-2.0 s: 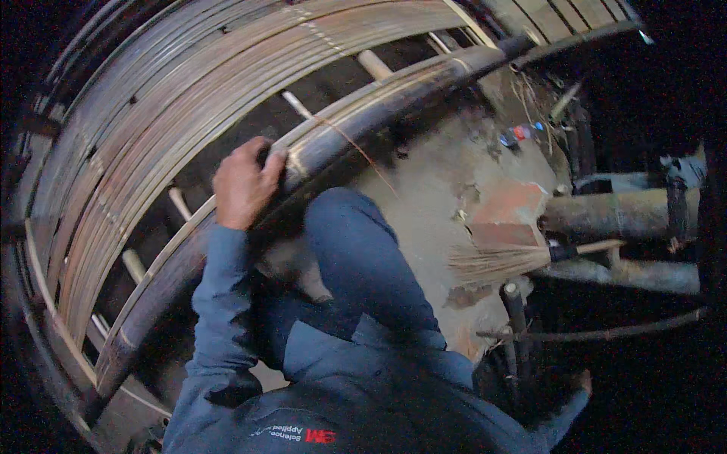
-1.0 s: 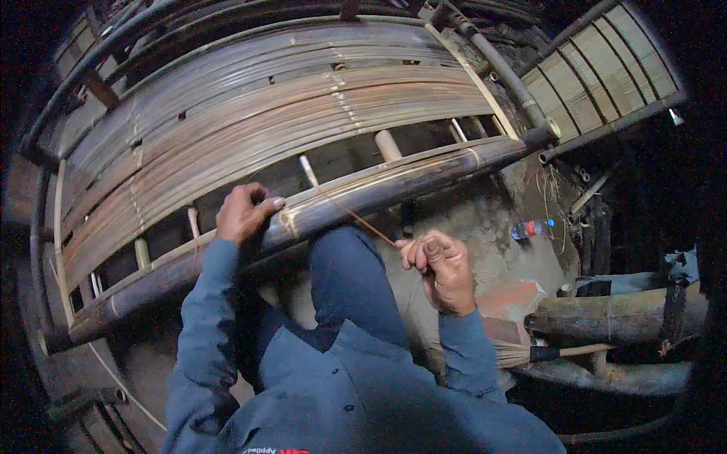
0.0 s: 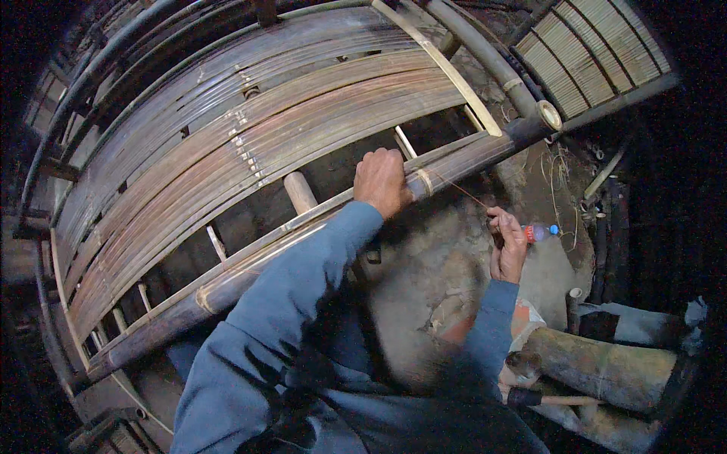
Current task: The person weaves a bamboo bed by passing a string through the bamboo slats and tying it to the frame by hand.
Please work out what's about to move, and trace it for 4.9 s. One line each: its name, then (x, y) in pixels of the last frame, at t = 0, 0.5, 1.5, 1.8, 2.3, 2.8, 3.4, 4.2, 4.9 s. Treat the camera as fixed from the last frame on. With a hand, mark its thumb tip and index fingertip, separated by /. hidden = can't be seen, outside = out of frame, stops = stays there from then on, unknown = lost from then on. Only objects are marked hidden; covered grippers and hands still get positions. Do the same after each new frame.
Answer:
thin reddish-brown string: (463, 191) (477, 200) (461, 199) (448, 135) (442, 144) (436, 154) (594, 250) (426, 233) (424, 214)
left hand: (402, 188)/(394, 172) (409, 195)/(394, 165) (415, 177)/(397, 163) (405, 153)/(400, 152) (407, 146)/(391, 150) (420, 145)/(422, 141) (496, 230)/(496, 195) (589, 322)/(565, 355) (427, 374)/(424, 369)
right hand: (501, 216)/(493, 219) (564, 230)/(551, 246) (642, 300)/(645, 261) (455, 143)/(453, 133) (415, 147)/(412, 139) (426, 164)/(420, 155) (675, 257)/(662, 171) (450, 367)/(456, 356) (453, 386)/(454, 387)

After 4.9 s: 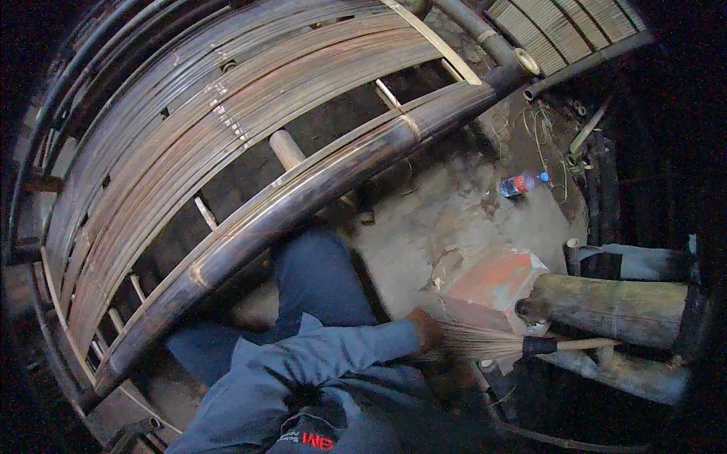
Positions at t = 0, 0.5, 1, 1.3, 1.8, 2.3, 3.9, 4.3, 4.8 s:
thin reddish-brown string: (410, 168) (407, 165) (412, 150) (406, 157) (413, 139) (455, 32) (373, 129) (376, 73) (377, 38)
long thin bamboo slat: hidden hidden hidden hidden hidden hidden (208, 223) (213, 225) (253, 192)
left hand: (436, 331)/(431, 327) (371, 139)/(358, 121) (365, 135)/(352, 116) (362, 136)/(352, 121) (364, 138)/(345, 112) (392, 151)/(361, 118) (389, 118)/(374, 111) (395, 106)/(388, 106) (382, 95)/(380, 99)
right hand: (463, 343)/(464, 345) (409, 185)/(413, 181) (500, 150)/(509, 144) (408, 175)/(423, 166) (526, 136)/(533, 140) (498, 143)/(487, 144) (583, 131)/(577, 112) (473, 105)/(467, 81) (431, 85)/(434, 87)

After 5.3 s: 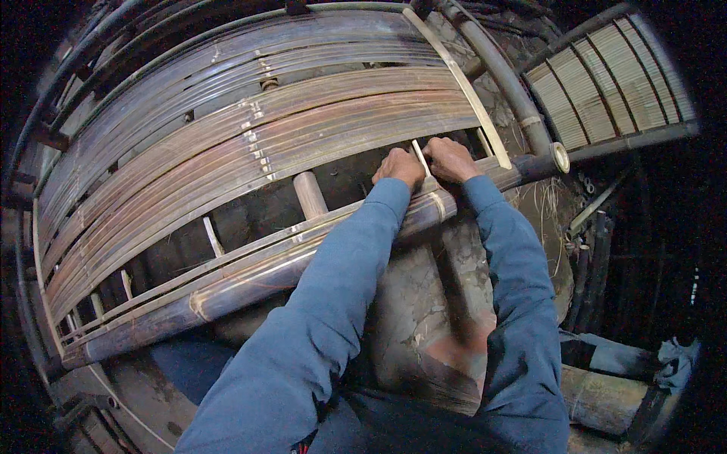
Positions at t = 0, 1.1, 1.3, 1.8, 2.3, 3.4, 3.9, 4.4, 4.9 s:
thin reddish-brown string: hidden (456, 221) (450, 187) (527, 255) (638, 379) hidden hidden hidden (506, 218)
long thin bamboo slat: (278, 235) (279, 232) (279, 232) (279, 232) (279, 232) (276, 233) (278, 234) (280, 235) (258, 211)
left hand: (417, 159)/(405, 163) (435, 173)/(435, 169) (438, 182)/(439, 179) (457, 184)/(454, 160) (636, 404)/(595, 436) (439, 238)/(433, 192) (428, 226)/(413, 186) (437, 201)/(412, 159) (433, 178)/(411, 155)
right hand: (431, 161)/(428, 154) (500, 213)/(488, 211) (454, 196)/(444, 187) (622, 293)/(619, 251) (471, 274)/(451, 273) (451, 185)/(459, 179) (527, 168)/(517, 180) (545, 219)/(533, 222) (590, 230)/(582, 218)

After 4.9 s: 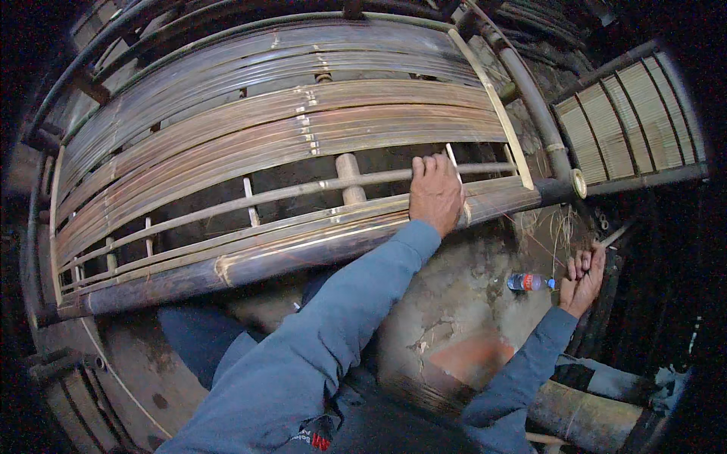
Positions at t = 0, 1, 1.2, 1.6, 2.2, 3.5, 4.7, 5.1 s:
thin reddish-brown string: (525, 233) hidden hidden (466, 173) (608, 194) hidden hidden hidden
long thin bamboo slat: (301, 188) (316, 198) stops
left hand: (463, 186)/(446, 162) (446, 163)/(438, 164) (451, 158)/(436, 163) (459, 163)/(457, 161) (453, 159)/(452, 157) (441, 358)/(465, 340) (224, 237)/(228, 227) (285, 164)/(285, 177)
right hand: (601, 251)/(594, 239) (463, 166)/(461, 156) (454, 170)/(453, 162) (480, 168)/(466, 158) (677, 219)/(681, 220) (386, 341)/(399, 322) (440, 312)/(452, 305) (324, 301)/(327, 297)

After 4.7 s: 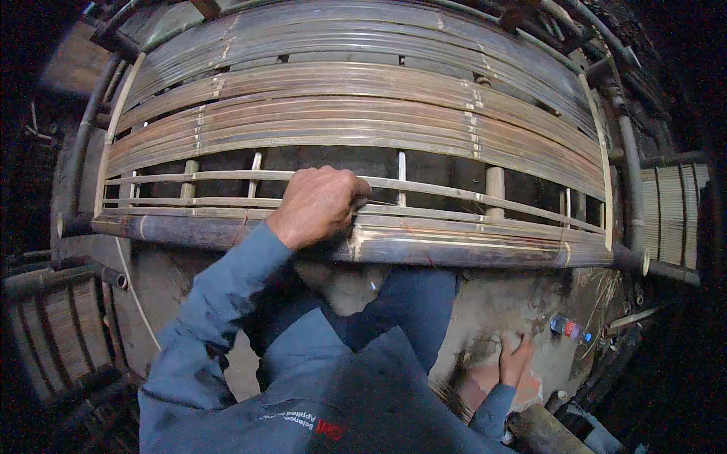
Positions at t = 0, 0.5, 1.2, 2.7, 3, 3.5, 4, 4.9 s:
thin reddish-brown string: hidden hidden (485, 288) (438, 204) (426, 200) (456, 306) (574, 332) (493, 283)
long thin bamboo slat: (375, 182) (375, 182) (370, 169) (307, 192) stops
left hand: (354, 204)/(359, 194) (462, 159)/(450, 169) (340, 166)/(329, 152) (391, 209)/(394, 203) (401, 188)/(403, 177) (533, 390)/(517, 399) (470, 309)/(479, 281) (433, 318)/(437, 307)
right hand: (505, 331)/(515, 327) (428, 295)/(431, 292) (567, 340)/(568, 330) (438, 218)/(418, 200) (486, 219)/(477, 211) (475, 296)/(469, 264) unknown

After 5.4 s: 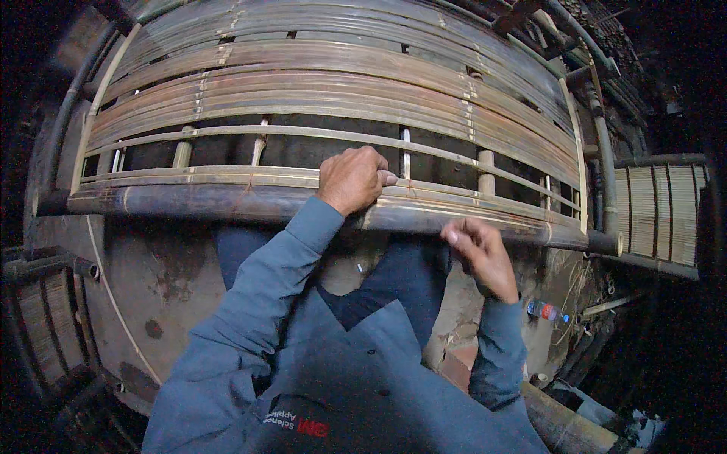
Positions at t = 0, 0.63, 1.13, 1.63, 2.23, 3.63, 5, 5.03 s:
thin reddish-brown string: (427, 211) (445, 232) hidden hidden (428, 161) (430, 172) stops
thin reddish-brown string: (243, 197) (243, 197) (243, 197) (243, 197) (243, 197) (243, 197) (250, 185) (257, 186)
long thin bamboo slat: (352, 136) (352, 136) (330, 146) (328, 158) (314, 140) stops
left hand: (392, 179)/(380, 176) (394, 180)/(385, 166) (396, 148)/(388, 148) (395, 156)/(390, 148) (411, 157)/(415, 156) (245, 220)/(196, 213) (243, 145)/(240, 142) (244, 142)/(242, 140)
right hand: (451, 231)/(450, 238) (504, 284)/(482, 301) (538, 200)/(530, 177) (419, 156)/(420, 153) (444, 181)/(445, 173) (381, 300)/(380, 282) (320, 187)/(300, 165) (316, 178)/(297, 161)

